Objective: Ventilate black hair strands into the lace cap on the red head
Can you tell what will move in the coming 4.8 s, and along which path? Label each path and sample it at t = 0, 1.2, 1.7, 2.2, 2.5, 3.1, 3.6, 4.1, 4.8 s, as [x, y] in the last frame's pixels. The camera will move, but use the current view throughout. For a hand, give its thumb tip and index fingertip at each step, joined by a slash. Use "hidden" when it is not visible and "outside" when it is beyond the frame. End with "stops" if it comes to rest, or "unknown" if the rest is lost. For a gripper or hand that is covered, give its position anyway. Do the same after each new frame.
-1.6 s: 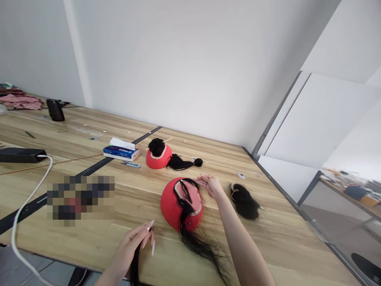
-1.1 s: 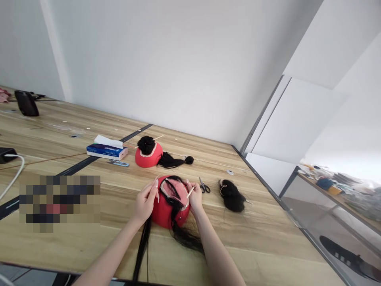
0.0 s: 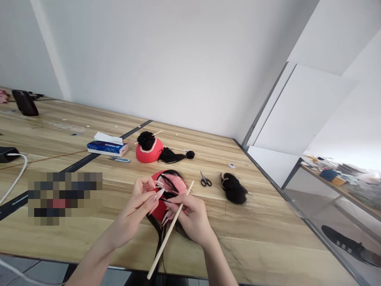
wooden-handled ventilating needle: [171, 227] [187, 245] [201, 210] [197, 231] [219, 244] [213, 187] [208, 193] stops
long thin lock of black hair: [158, 242] [160, 236] [152, 238] [152, 241] [167, 247] [172, 246] stops
left hand: [158, 197]/[161, 198] [149, 202]/[143, 225] [138, 201]/[129, 219] [153, 197]/[146, 216] [192, 204]/[188, 217] [193, 218]/[190, 222] [193, 219]/[187, 226] [192, 220]/[186, 228] [191, 221]/[185, 230]
right hand: [169, 205]/[165, 205] [180, 224]/[177, 226] [198, 193]/[195, 195] [190, 208]/[186, 219] [211, 216]/[206, 228] [198, 181]/[194, 190] [191, 187]/[189, 193] stops

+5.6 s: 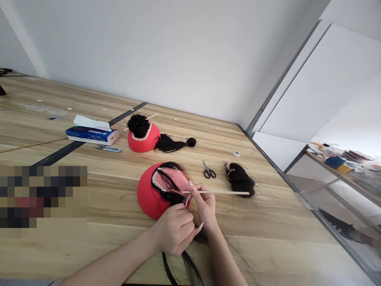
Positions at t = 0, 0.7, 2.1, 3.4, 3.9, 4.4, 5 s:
wooden-handled ventilating needle: [216, 192] [216, 192] [212, 185] stops
left hand: [195, 228]/[188, 238] [196, 227]/[188, 238] [196, 226]/[188, 238] [173, 204]/[169, 211] [175, 201]/[176, 200] [175, 226]/[175, 228] [176, 201]/[176, 202]
right hand: [192, 187]/[191, 195] [192, 186]/[191, 195] [202, 181]/[190, 190] [197, 183]/[188, 197] [198, 184]/[189, 193] [199, 182]/[190, 191] [202, 181]/[192, 190]

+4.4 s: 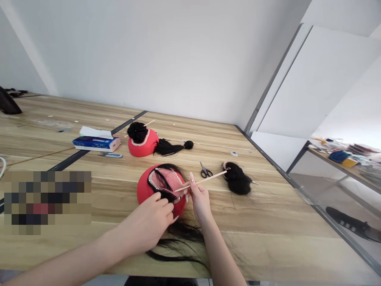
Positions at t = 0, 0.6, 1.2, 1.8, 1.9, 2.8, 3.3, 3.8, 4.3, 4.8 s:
left hand: [169, 220]/[169, 222] [170, 197]/[171, 199] [172, 198]/[172, 198] [180, 226]/[176, 227] [181, 228]/[176, 229] [180, 221]/[175, 227] [181, 223]/[177, 229] [182, 225]/[176, 231] [178, 222]/[173, 230] [178, 222]/[174, 231]

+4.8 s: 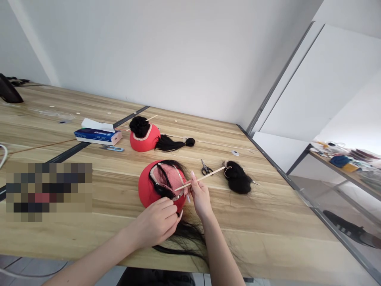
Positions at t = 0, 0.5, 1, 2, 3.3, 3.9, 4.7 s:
wooden-handled ventilating needle: [200, 179] [203, 179] [201, 179] [204, 124] [200, 145] [252, 231] [202, 245]
long thin lock of black hair: [167, 250] [170, 252] [172, 252] [170, 255] [163, 254] [155, 255] [163, 263]
left hand: [179, 217]/[173, 226] [178, 223]/[171, 232] [180, 226]/[172, 234] [165, 228]/[159, 242] [158, 213]/[156, 227] [140, 222]/[144, 234] [136, 230]/[136, 263]
right hand: [192, 175]/[185, 189] [196, 175]/[188, 185] [203, 173]/[195, 178] [205, 113]/[193, 125] [191, 144]/[189, 152] [225, 204]/[223, 191] [180, 228]/[176, 227]

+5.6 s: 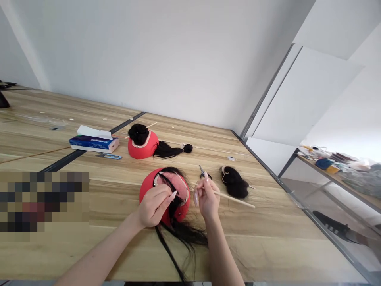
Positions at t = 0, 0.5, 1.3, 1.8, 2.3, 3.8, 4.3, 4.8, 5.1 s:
wooden-handled ventilating needle: [225, 196] [203, 200] [211, 199] [211, 198] [211, 198] [208, 194] [211, 193] [210, 192] [211, 189]
left hand: [171, 195]/[172, 205] [167, 197]/[170, 205] [168, 198]/[169, 205] [168, 198]/[170, 205] [169, 198]/[170, 207] [170, 198]/[171, 206] [168, 200]/[168, 210] [175, 203]/[171, 215] [174, 205]/[172, 215]
right hand: [206, 178]/[198, 189] [195, 186]/[192, 201] [194, 184]/[188, 199] [195, 183]/[188, 198] [195, 183]/[189, 197] [192, 182]/[188, 196] [193, 183]/[191, 193] [196, 181]/[191, 192] [196, 185]/[192, 192]

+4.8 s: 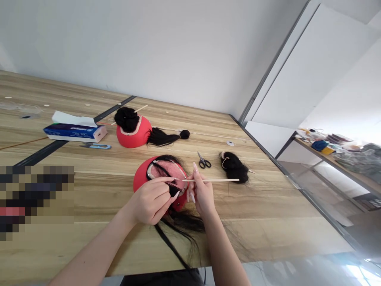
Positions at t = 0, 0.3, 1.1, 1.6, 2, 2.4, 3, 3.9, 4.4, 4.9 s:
wooden-handled ventilating needle: [211, 180] [212, 178] [220, 188] [224, 190] [225, 192] [221, 190] [217, 189] [217, 189] [218, 186] [217, 186]
right hand: [194, 170]/[190, 181] [195, 174]/[191, 182] [193, 176]/[189, 182] [194, 176]/[189, 182] [194, 177]/[189, 183] [196, 178]/[193, 188] [187, 178]/[182, 188] [185, 178]/[179, 188] stops

